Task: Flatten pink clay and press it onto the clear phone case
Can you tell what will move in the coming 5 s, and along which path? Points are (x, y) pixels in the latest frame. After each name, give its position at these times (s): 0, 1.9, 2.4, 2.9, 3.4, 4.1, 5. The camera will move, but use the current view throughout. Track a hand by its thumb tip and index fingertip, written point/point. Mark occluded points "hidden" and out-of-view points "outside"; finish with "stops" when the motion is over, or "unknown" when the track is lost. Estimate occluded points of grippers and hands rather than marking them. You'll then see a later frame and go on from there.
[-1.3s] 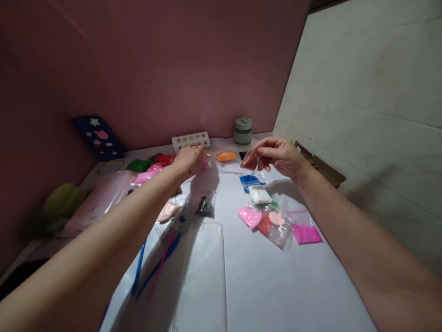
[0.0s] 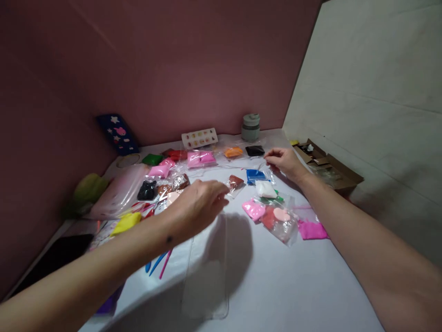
black clay packet: (255, 150) (243, 145) (243, 168) (242, 235) (242, 295) outside (286, 280)
right hand: (261, 156)/(262, 159) (253, 151)/(241, 139) unknown

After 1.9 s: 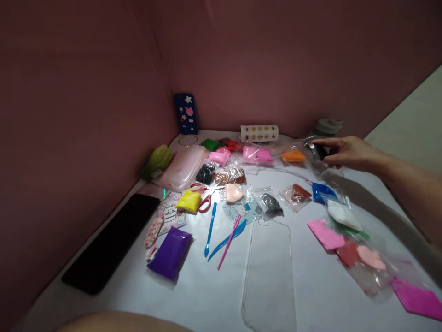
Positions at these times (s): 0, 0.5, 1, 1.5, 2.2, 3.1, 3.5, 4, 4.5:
black clay packet: (318, 151) (332, 181) (378, 275) outside outside outside (395, 330) (393, 309) (393, 309)

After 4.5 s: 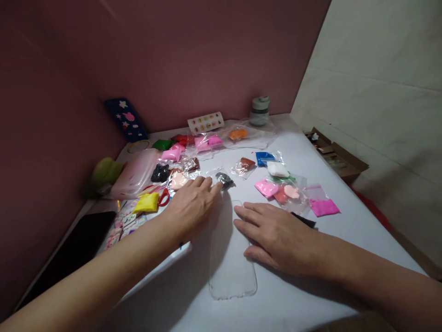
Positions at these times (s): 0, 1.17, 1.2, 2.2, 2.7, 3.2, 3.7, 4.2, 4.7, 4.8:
black clay packet: (304, 220) (279, 245) (278, 244) (262, 278) (259, 270) (260, 270) (260, 269) (261, 273) stops
bag of dark gray clay: (224, 180) (225, 168) stops
left hand: (208, 199)/(219, 192) (237, 258)/(249, 236) (241, 259)/(251, 239) (252, 270)/(227, 294) (253, 279)/(237, 305) (251, 286)/(244, 302) (247, 284)/(241, 302) (246, 291)/(239, 301) (252, 274)/(247, 301) (254, 283)/(253, 302)
right hand: (246, 251)/(237, 230) (274, 252)/(274, 242) (272, 252)/(273, 243) (251, 298)/(256, 272) (247, 281)/(251, 264) (248, 292)/(247, 258) (250, 281)/(254, 266) (247, 288)/(249, 263) stops

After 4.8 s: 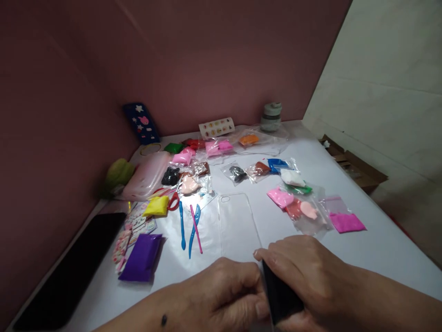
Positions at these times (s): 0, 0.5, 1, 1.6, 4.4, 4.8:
black clay packet: (281, 295) (282, 291) (284, 292) (277, 290) (274, 137) (274, 137)
light pink clay packet: (182, 159) (182, 159) (182, 159) (182, 159) (231, 164) (280, 260)
left hand: (276, 306)/(273, 328) (272, 305)/(271, 320) (274, 308)/(261, 323) (271, 305)/(252, 321) outside/(262, 326) (259, 267)/(263, 262)
right hand: (268, 309)/(269, 281) (270, 300)/(277, 286) (277, 319)/(265, 273) (266, 331)/(260, 270) (233, 155)/(223, 154) (276, 249)/(269, 259)

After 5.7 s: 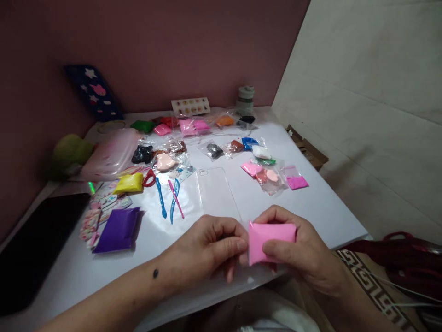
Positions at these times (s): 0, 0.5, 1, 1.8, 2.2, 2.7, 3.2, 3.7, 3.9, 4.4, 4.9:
light pink clay packet: (271, 243) (273, 259) (262, 250) (271, 257) (267, 250) (235, 178) (249, 166) stops
small zip bag of light pink clay: (251, 169) (251, 169) (251, 169) (245, 166) (258, 147) (280, 151) (284, 152) (268, 204) (271, 226) (275, 250) (266, 242)
left hand: (252, 245)/(246, 264) (269, 274)/(254, 282) (268, 268)/(243, 279) (268, 273)/(254, 293) (261, 261)/(247, 281) (235, 182)/(233, 197) (257, 181)/(261, 190) (251, 212)/(249, 220) (249, 231)/(246, 245) (260, 264)/(253, 279) (265, 261)/(254, 275)
right hand: (257, 245)/(256, 232) (267, 268)/(259, 248) (251, 265)/(268, 281) (247, 167)/(250, 172) (256, 146)/(252, 145) (279, 142)/(279, 142) (282, 144)/(284, 144) (261, 196)/(259, 196) (263, 213)/(261, 214) (270, 237)/(264, 229) (267, 271)/(277, 268)

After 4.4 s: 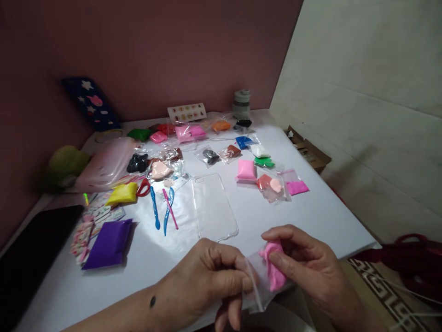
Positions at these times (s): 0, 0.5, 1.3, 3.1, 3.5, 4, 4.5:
small zip bag of light pink clay: (273, 267) (262, 259) (252, 267) (251, 263) (246, 253) (254, 267) (242, 254)
left hand: (256, 283)/(249, 300) (261, 281)/(250, 296) (264, 321)/(247, 331) (232, 298)/(225, 315) (239, 287)/(232, 305) (235, 315)/outside (234, 291)/(231, 313)
right hand: (267, 251)/(261, 241) (263, 293)/(273, 290) (261, 296)/(257, 307) (263, 287)/outside (260, 284)/(264, 324) (260, 295)/(257, 324) (257, 282)/(259, 315)

